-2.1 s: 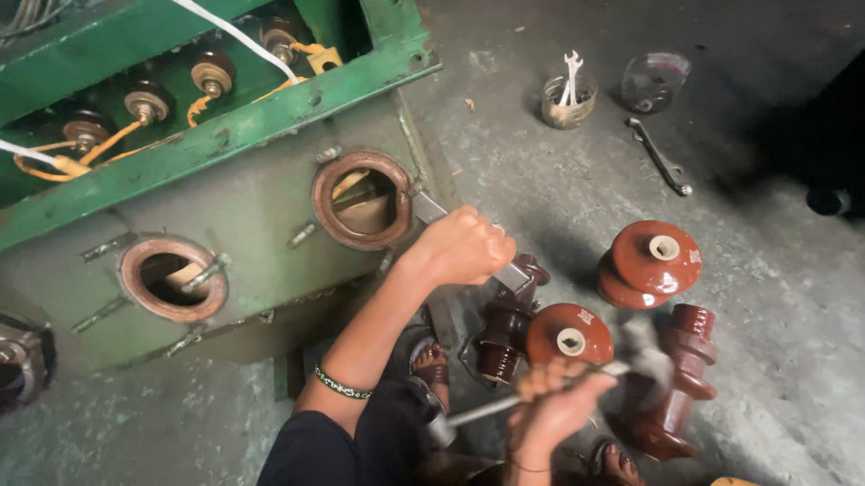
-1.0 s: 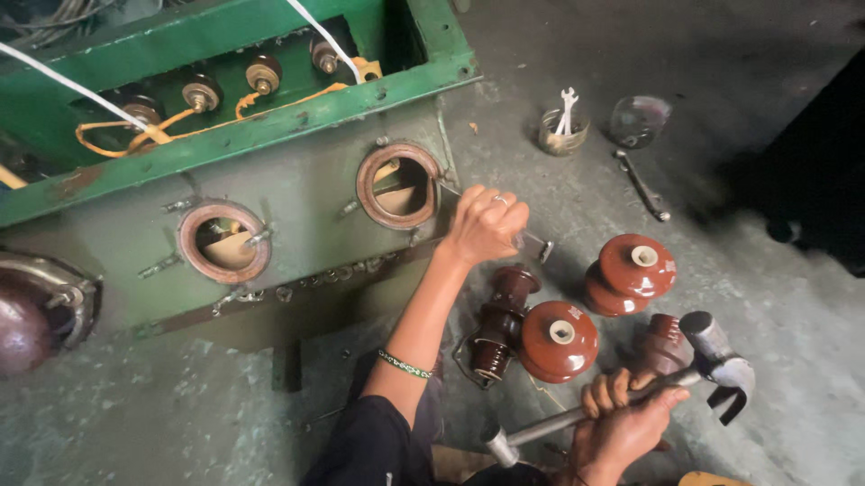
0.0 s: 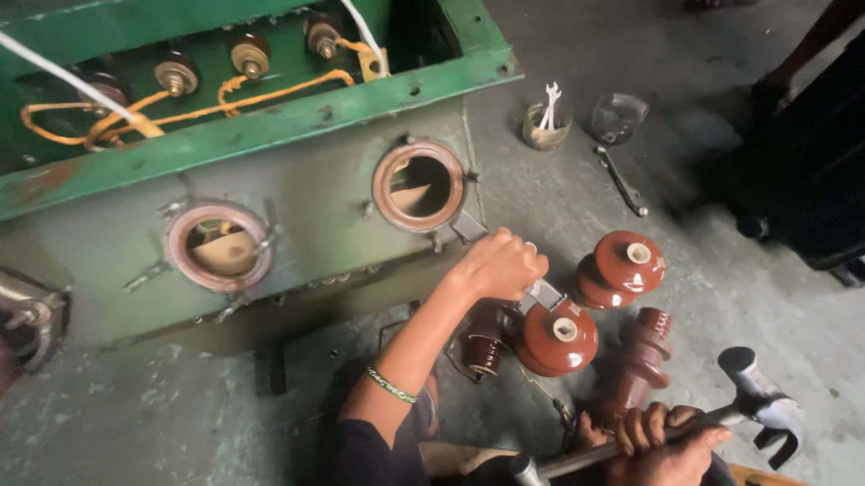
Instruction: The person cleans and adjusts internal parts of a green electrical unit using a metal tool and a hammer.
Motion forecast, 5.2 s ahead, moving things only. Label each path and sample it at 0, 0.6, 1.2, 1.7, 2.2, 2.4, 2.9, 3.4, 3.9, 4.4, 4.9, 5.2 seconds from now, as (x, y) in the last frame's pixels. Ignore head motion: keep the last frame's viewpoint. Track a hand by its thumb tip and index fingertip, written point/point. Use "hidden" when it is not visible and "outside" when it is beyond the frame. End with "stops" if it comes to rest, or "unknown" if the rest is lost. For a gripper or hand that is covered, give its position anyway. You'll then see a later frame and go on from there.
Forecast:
steel claw hammer: (662, 435) (608, 387) (564, 372) (591, 371) (545, 378) (557, 378) (643, 421) (651, 436) (692, 443) (606, 396) (565, 373) (569, 382)
flat metal chisel bar: (506, 261) (506, 254) (503, 257) (499, 248) (501, 258) (487, 241) (570, 309) (511, 270) (502, 269) (496, 260) (502, 256) (504, 266)
left hand: (520, 276)/(521, 271) (518, 268)/(519, 263) (511, 261)/(512, 258) (512, 255)/(511, 252) (509, 256)/(509, 250) (505, 250)/(506, 244) (570, 338)/(572, 326) (524, 286)/(527, 279) (514, 277)/(516, 273) (514, 265)/(513, 264) stops
right hand: (736, 433)/(676, 424) (644, 378)/(604, 376) (602, 353)/(565, 362) (627, 363)/(590, 363) (593, 355)/(563, 367) (596, 352)/(563, 362) (708, 416)/(649, 417) (722, 432)/(667, 421) (755, 452)/(694, 438) (641, 377)/(614, 386) (598, 350)/(571, 372) (617, 353)/(582, 363)

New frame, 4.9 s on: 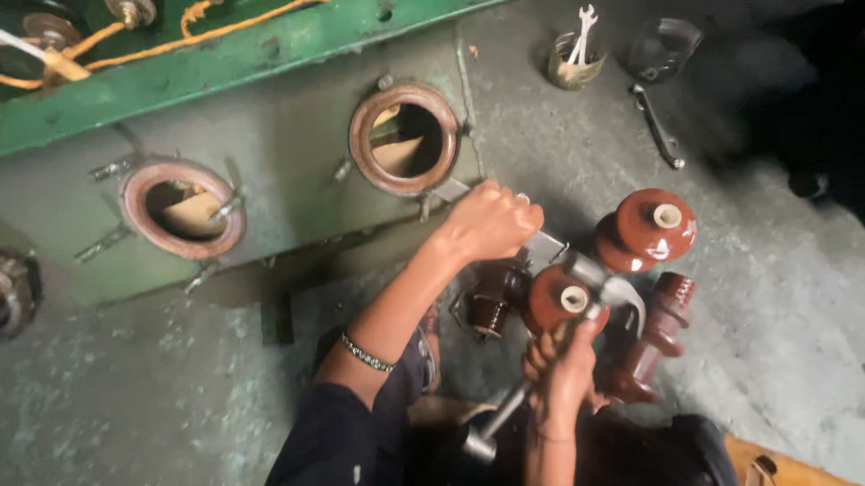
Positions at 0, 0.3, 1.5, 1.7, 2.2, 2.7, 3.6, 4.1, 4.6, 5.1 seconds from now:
steel claw hammer: (560, 350) (563, 359) (674, 461) outside outside outside outside (480, 462) (469, 451) (472, 452)
flat metal chisel bar: (499, 219) (499, 230) (335, 311) (312, 257) (265, 249) (348, 286) (381, 283) (391, 280) stops
left hand: (514, 230)/(515, 226) (514, 230)/(514, 228) (352, 262)/(348, 278) (253, 217)/(288, 235) (225, 232)/(242, 250) (377, 272)/(359, 269) (390, 290)/(388, 286) (409, 297)/(395, 289) (401, 292)/(391, 287) (401, 288)/(392, 285)
right hand: (599, 327)/(567, 349) (620, 333)/(579, 340) (768, 462)/(695, 448) outside (586, 470)/(544, 468) (573, 467)/(538, 468) (484, 484)/(495, 458) (438, 483)/(437, 475) (434, 463)/(437, 457) (439, 470)/(435, 464)

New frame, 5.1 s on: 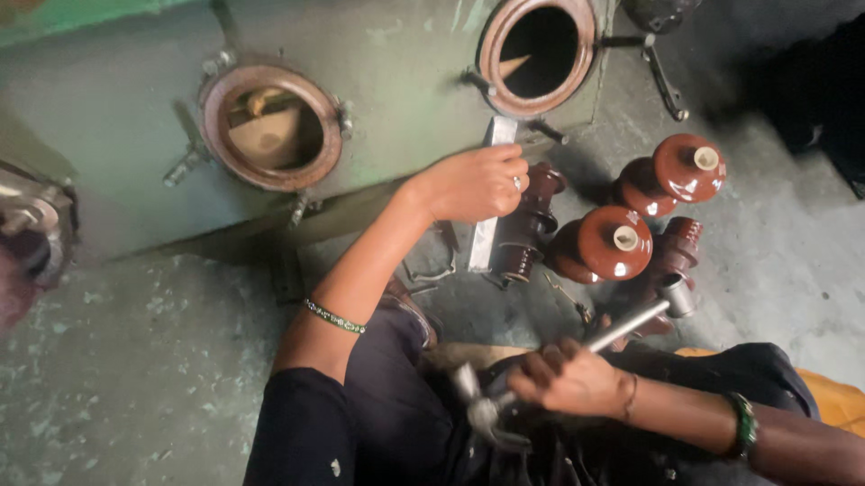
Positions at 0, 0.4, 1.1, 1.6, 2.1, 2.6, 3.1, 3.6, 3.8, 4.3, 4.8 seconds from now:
steel claw hammer: (568, 362) (607, 287) (557, 366) (583, 389) (525, 381) (541, 385) (520, 284) (507, 280) (521, 299) (533, 351) (541, 367)
flat metal chisel bar: (492, 194) (494, 194) (493, 184) (451, 216) (538, 339) (529, 342) (490, 271) (478, 264) (489, 273) (516, 311) (529, 321)
left hand: (500, 206)/(491, 202) (502, 207)/(492, 203) (531, 171)/(498, 172) (476, 189)/(470, 212) (557, 342)/(544, 333) (547, 357)/(524, 352) (515, 271)/(506, 277) (498, 265)/(487, 272) (510, 280)/(499, 276) (535, 331)/(510, 315) (543, 345)/(529, 330)
right hand: (531, 382)/(531, 375) (548, 297)/(548, 293) (544, 387)/(552, 366) (582, 351)/(573, 365) (515, 355)/(511, 354) (537, 376)/(530, 373) (571, 74)/(578, 53) (566, 54)/(571, 55) (557, 77)/(564, 85) (542, 73)/(563, 63) (554, 83)/(561, 84)

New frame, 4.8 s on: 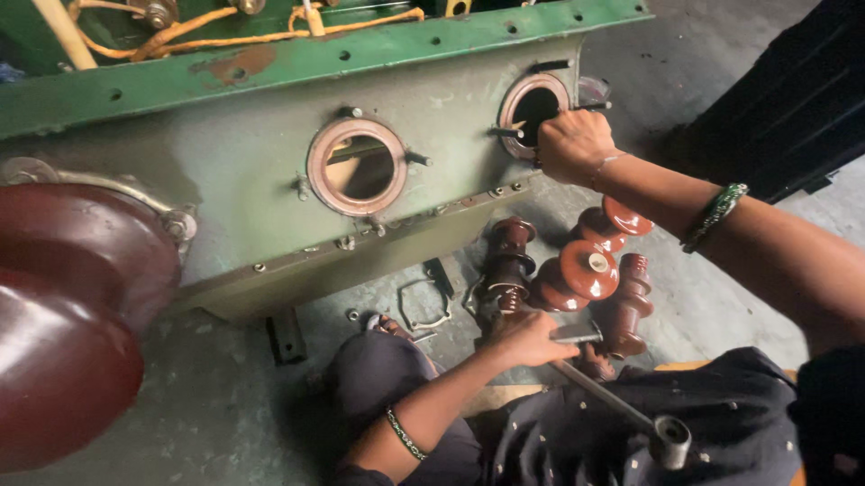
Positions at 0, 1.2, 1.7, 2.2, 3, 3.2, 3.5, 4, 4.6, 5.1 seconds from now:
steel claw hammer: (574, 374) (677, 299) (728, 267) (742, 252) (745, 249) (765, 253) (770, 223) (700, 198) (667, 198) (695, 191)
flat metal chisel bar: (557, 336) (670, 248) (647, 163) (613, 143) (602, 144) (600, 149) (603, 145) (600, 147) (599, 148) (595, 152)
left hand: (574, 353)/(556, 346) (685, 269)/(699, 246) (671, 158)/(682, 147) (618, 124)/(628, 117) (602, 128)/(609, 123) (607, 132)/(610, 130) (604, 130)/(608, 126) (600, 131)/(604, 128) (601, 133)/(603, 131) (599, 136)/(597, 135)
right hand: (554, 149)/(557, 150) (661, 319)/(667, 326) (721, 276)/(710, 292) (742, 261)/(721, 290) (742, 267)/(711, 269) (758, 265)/(731, 267) (758, 228)/(746, 241) (704, 199)/(688, 221) (669, 195)/(661, 219) (695, 190)/(680, 212)

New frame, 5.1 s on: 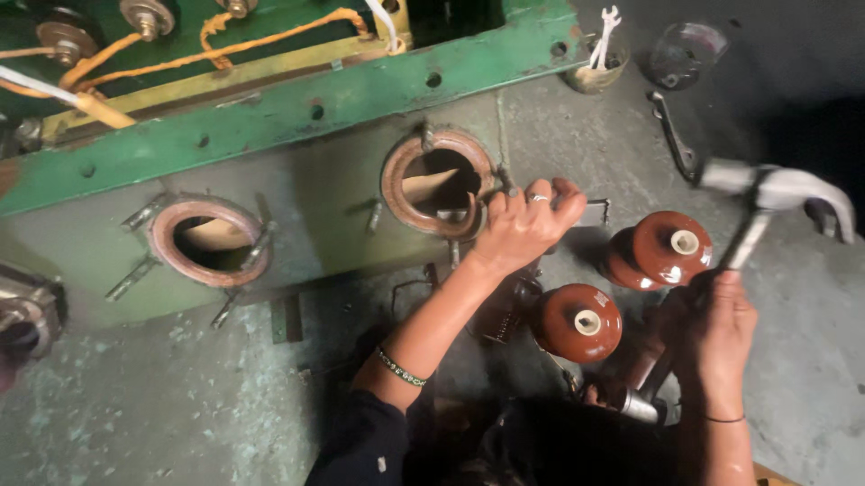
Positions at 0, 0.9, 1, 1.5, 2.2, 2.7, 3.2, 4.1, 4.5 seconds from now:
steel claw hammer: (723, 277) (639, 307) (688, 297) (641, 323) (644, 329) (755, 362) (755, 419) (674, 422) (654, 402)
flat metal chisel bar: (546, 213) (536, 220) (536, 219) (535, 221) (533, 222) (547, 306) (451, 305) (420, 257) (440, 214)
left hand: (556, 189)/(554, 187) (544, 196)/(544, 194) (541, 198)/(542, 193) (536, 198)/(541, 196) (533, 202)/(536, 201) (591, 335)/(592, 330) (474, 334)/(475, 335) (448, 274)/(464, 241) (446, 231)/(445, 211)
right hand: (722, 276)/(689, 303) (650, 298)/(631, 321) (690, 296)/(660, 323) (651, 312)/(628, 335) (644, 317)/(618, 344) (784, 356)/(721, 373) (783, 417)/(721, 437) (629, 412)/(628, 436) (608, 391)/(614, 416)

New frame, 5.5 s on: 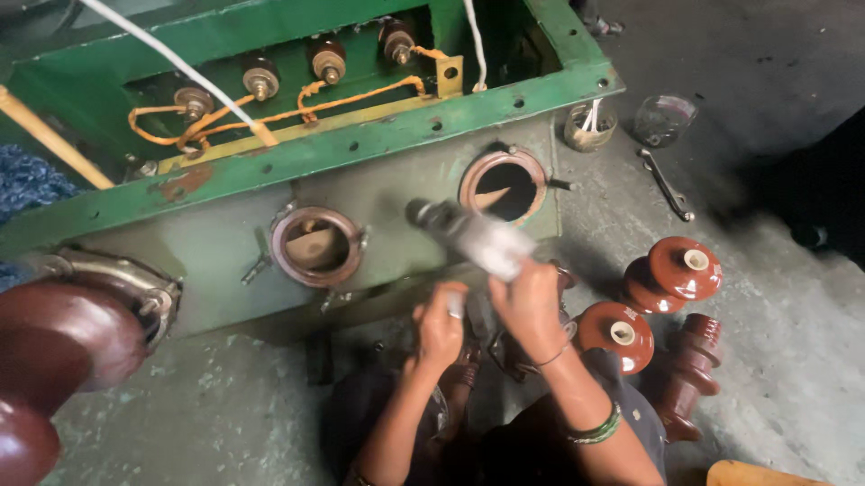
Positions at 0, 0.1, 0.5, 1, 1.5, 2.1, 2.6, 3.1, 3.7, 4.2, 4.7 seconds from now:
steel claw hammer: (493, 257) (511, 238) (519, 227) (519, 256) (688, 432) (598, 423) (572, 412) (560, 403) (537, 395) (527, 400) (601, 435)
flat metal chisel bar: (454, 305) (480, 325) (507, 299) (510, 281) (532, 273) (531, 277) (533, 280) (532, 279) (525, 275) (524, 281) (517, 282)
left hand: (459, 300)/(466, 289) (490, 330)/(496, 325) (530, 348)/(534, 347) (554, 320)/(558, 306) (561, 284)/(557, 282) (572, 289)/(546, 283) (572, 292)/(548, 286) (561, 285)/(545, 283) (553, 284)/(542, 281) (547, 290)/(536, 286) (536, 301)/(539, 299)
right hand: (490, 274)/(495, 243) (497, 255)/(497, 237) (491, 228)/(493, 235) (503, 280)/(509, 255) (684, 439)/(656, 445) (588, 406)/(566, 417) (587, 405)/(555, 408) (577, 393)/(548, 403) (581, 401)/(545, 405) (559, 376)/(524, 394) (640, 417)/(599, 436)

